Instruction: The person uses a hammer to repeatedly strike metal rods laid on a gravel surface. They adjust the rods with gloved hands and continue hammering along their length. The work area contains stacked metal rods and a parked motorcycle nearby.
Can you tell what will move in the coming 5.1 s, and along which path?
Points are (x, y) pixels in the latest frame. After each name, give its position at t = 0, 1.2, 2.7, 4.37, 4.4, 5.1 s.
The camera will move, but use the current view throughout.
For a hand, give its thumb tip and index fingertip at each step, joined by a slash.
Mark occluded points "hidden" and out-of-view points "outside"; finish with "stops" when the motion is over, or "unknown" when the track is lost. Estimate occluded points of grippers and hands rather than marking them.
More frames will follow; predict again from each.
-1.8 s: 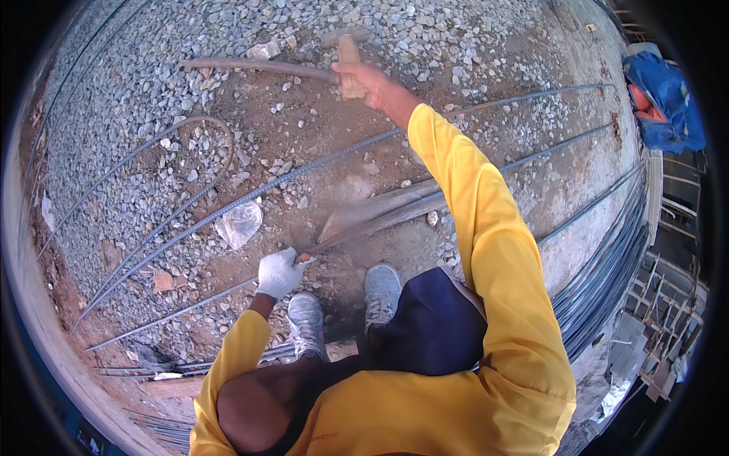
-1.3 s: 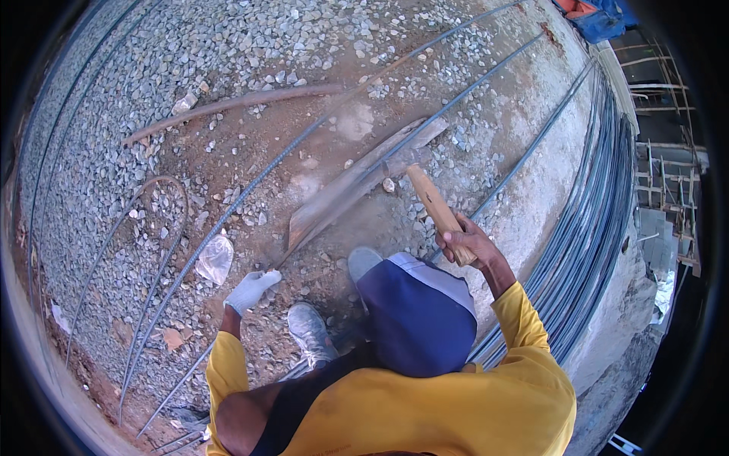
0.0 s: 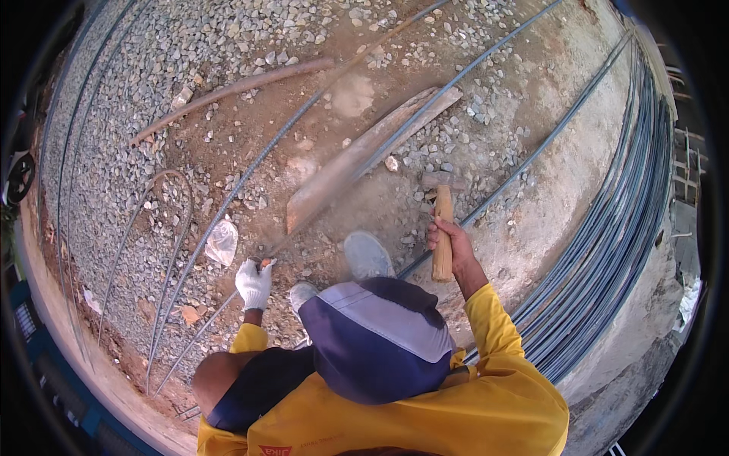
wooden-handled sledgehammer: (443, 214) (408, 180) (411, 168) (453, 220) (452, 219) (603, 136)
left hand: (270, 261)/(259, 271) (272, 257)/(261, 271) (271, 259)/(261, 270) (271, 263)/(262, 276) (271, 262)/(261, 276) (256, 273)/(247, 284)
right hand: (437, 218)/(431, 212) (392, 198)/(403, 192) (397, 184)/(409, 180) (434, 236)/(440, 239) (434, 236)/(440, 237) (527, 108)/(532, 118)

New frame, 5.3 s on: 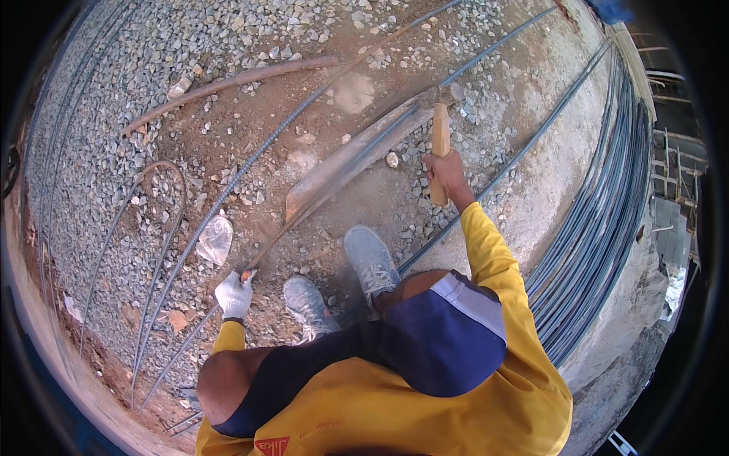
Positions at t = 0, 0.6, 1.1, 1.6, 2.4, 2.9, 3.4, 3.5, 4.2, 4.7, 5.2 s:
wooden-handled sledgehammer: (441, 135) (437, 165) (442, 157) (444, 160) (416, 156) (282, 255) (300, 260) (332, 266) (630, 285) (405, 184) (382, 184)
long steel rebar rod: (313, 198) (298, 220) (288, 232) (297, 223) (303, 216) (305, 213) (289, 201) (289, 200) (293, 220) (298, 209) (297, 216)
left hand: (248, 275)/(239, 284) (248, 281)/(237, 291) (248, 311)/(232, 315) (223, 317)/(209, 312) (236, 293)/(228, 298) (236, 292)/(229, 296) (225, 286)/(227, 292) (228, 284)/(229, 288) (245, 283)/(237, 286) stops
right hand: (424, 150)/(430, 152) (424, 183)/(433, 184) (429, 180)/(436, 184) (429, 178)/(435, 180) (404, 190)/(415, 193) (302, 274)/(306, 261) (313, 286)/(320, 271) (333, 291)/(345, 279) (595, 247)/(592, 239) (381, 222)/(390, 221) (363, 205)/(375, 205)

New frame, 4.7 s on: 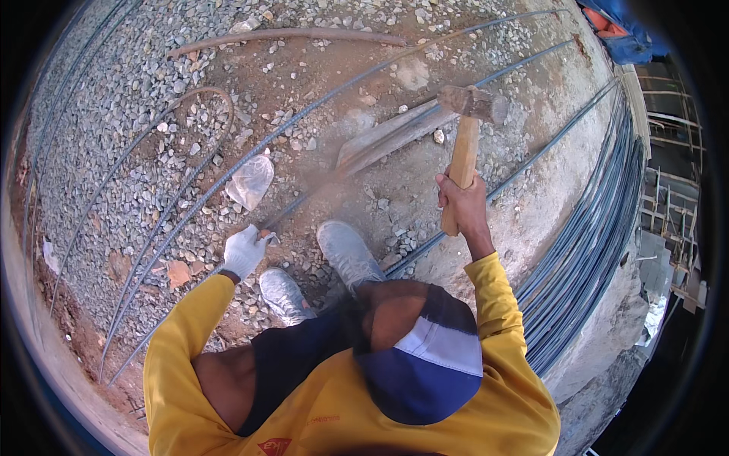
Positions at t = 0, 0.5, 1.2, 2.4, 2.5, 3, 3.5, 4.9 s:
wooden-handled sledgehammer: (465, 148) (439, 150) (402, 185) (414, 172) (414, 168) (643, 156) (526, 130) (483, 136)
left hand: (264, 237)/(257, 240) (263, 240)/(259, 239) (261, 239)/(256, 241) (288, 220)/(269, 231) stops
right hand: (439, 179)/(445, 180) (419, 165)/(429, 168) (393, 205)/(402, 202) (400, 197)/(407, 197) (400, 192)/(406, 193) (617, 119)/(617, 134) (490, 163)/(496, 163) (462, 166)/(465, 166)

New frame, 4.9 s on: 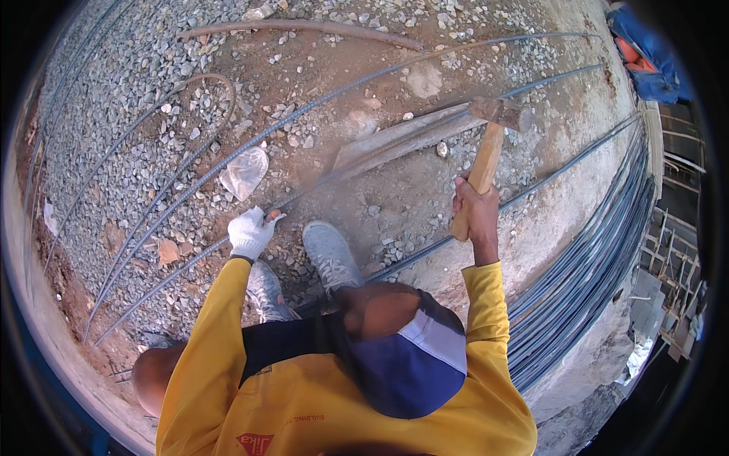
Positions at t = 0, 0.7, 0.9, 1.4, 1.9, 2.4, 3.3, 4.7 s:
wooden-handled sledgehammer: (486, 157) (472, 170) (483, 187) (656, 226) (556, 153) (459, 165) (447, 174) (546, 181)
left hand: (277, 213)/(259, 224) (278, 212)/(259, 222) (289, 209)/(268, 219) (310, 197)/(290, 206) (310, 199)/(289, 205) (308, 196)/(287, 202) (304, 201)/(288, 202) (240, 239)/(226, 244)
right hand: (459, 185)/(462, 185) (447, 192)/(450, 193) (455, 202)/(456, 204) (655, 180)/(657, 184) (514, 179)/(516, 173) (435, 182)/(438, 186) (431, 206)/(432, 206) (503, 203)/(509, 196)

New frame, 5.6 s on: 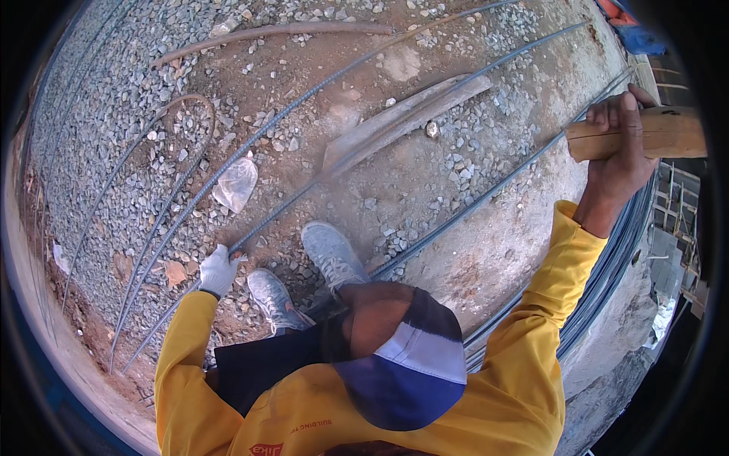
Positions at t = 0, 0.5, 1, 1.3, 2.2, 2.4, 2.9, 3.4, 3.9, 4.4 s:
wooden-handled sledgehammer: (661, 132) (482, 130) (550, 143) (508, 141) (447, 181) (444, 190) (437, 190) stops
long steel rebar rod: (319, 179) (321, 185) (320, 185) (318, 175) (324, 173) (319, 176) (323, 172) (311, 212) (322, 207) (312, 185)
left hand: (237, 256)/(225, 257) (240, 260)/(228, 258) (233, 264)/(224, 260) (230, 261)/(218, 257) (214, 290)/(205, 276) (197, 312)/(188, 296) (207, 282)/(199, 282) (232, 297)/(226, 294) (212, 326)/(209, 322) (197, 310)/(197, 310)
right hand: (624, 109)/(621, 98) (462, 163)/(464, 159) (506, 119)/(510, 121) (483, 161)/(484, 160) (429, 191)/(428, 191) (426, 196)/(423, 199) (375, 202)/(385, 194) (313, 194)/(310, 180) (385, 140)/(378, 132) (369, 130)/(369, 116)

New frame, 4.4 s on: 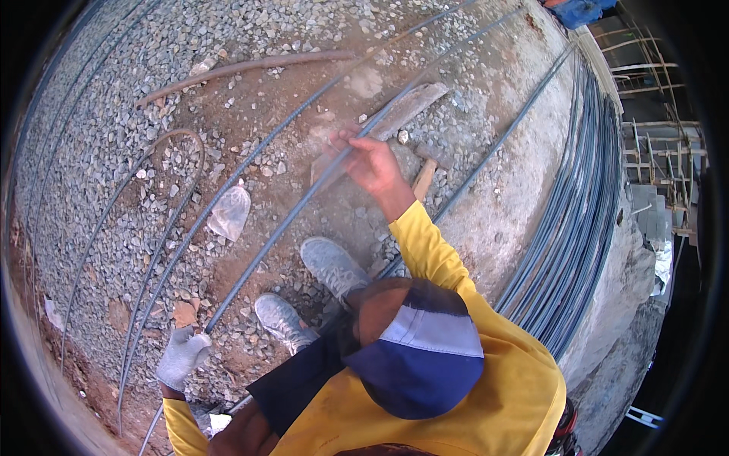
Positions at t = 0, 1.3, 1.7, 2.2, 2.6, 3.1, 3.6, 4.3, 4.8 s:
wooden-handled sledgehammer: (423, 182) (423, 182) (423, 182) (423, 182) (413, 184) (475, 143) (418, 139) (432, 125) (566, 76)
long steel rebar rod: (308, 196) (329, 238) (329, 226) (314, 214) (309, 200) (306, 204) stops
left hand: (206, 344)/(205, 345) (263, 314)/(258, 316) (254, 319)/(246, 321) (225, 319)/(219, 326) (217, 306)/(212, 314) stops
right hand: (352, 138)/(349, 127) (339, 207)/(324, 203) (354, 190)/(351, 189) (381, 197)/(392, 189) (405, 186)/(407, 189) (464, 156)/(462, 147) (407, 150)/(416, 149) (427, 130)/(434, 134) (514, 74)/(516, 81)

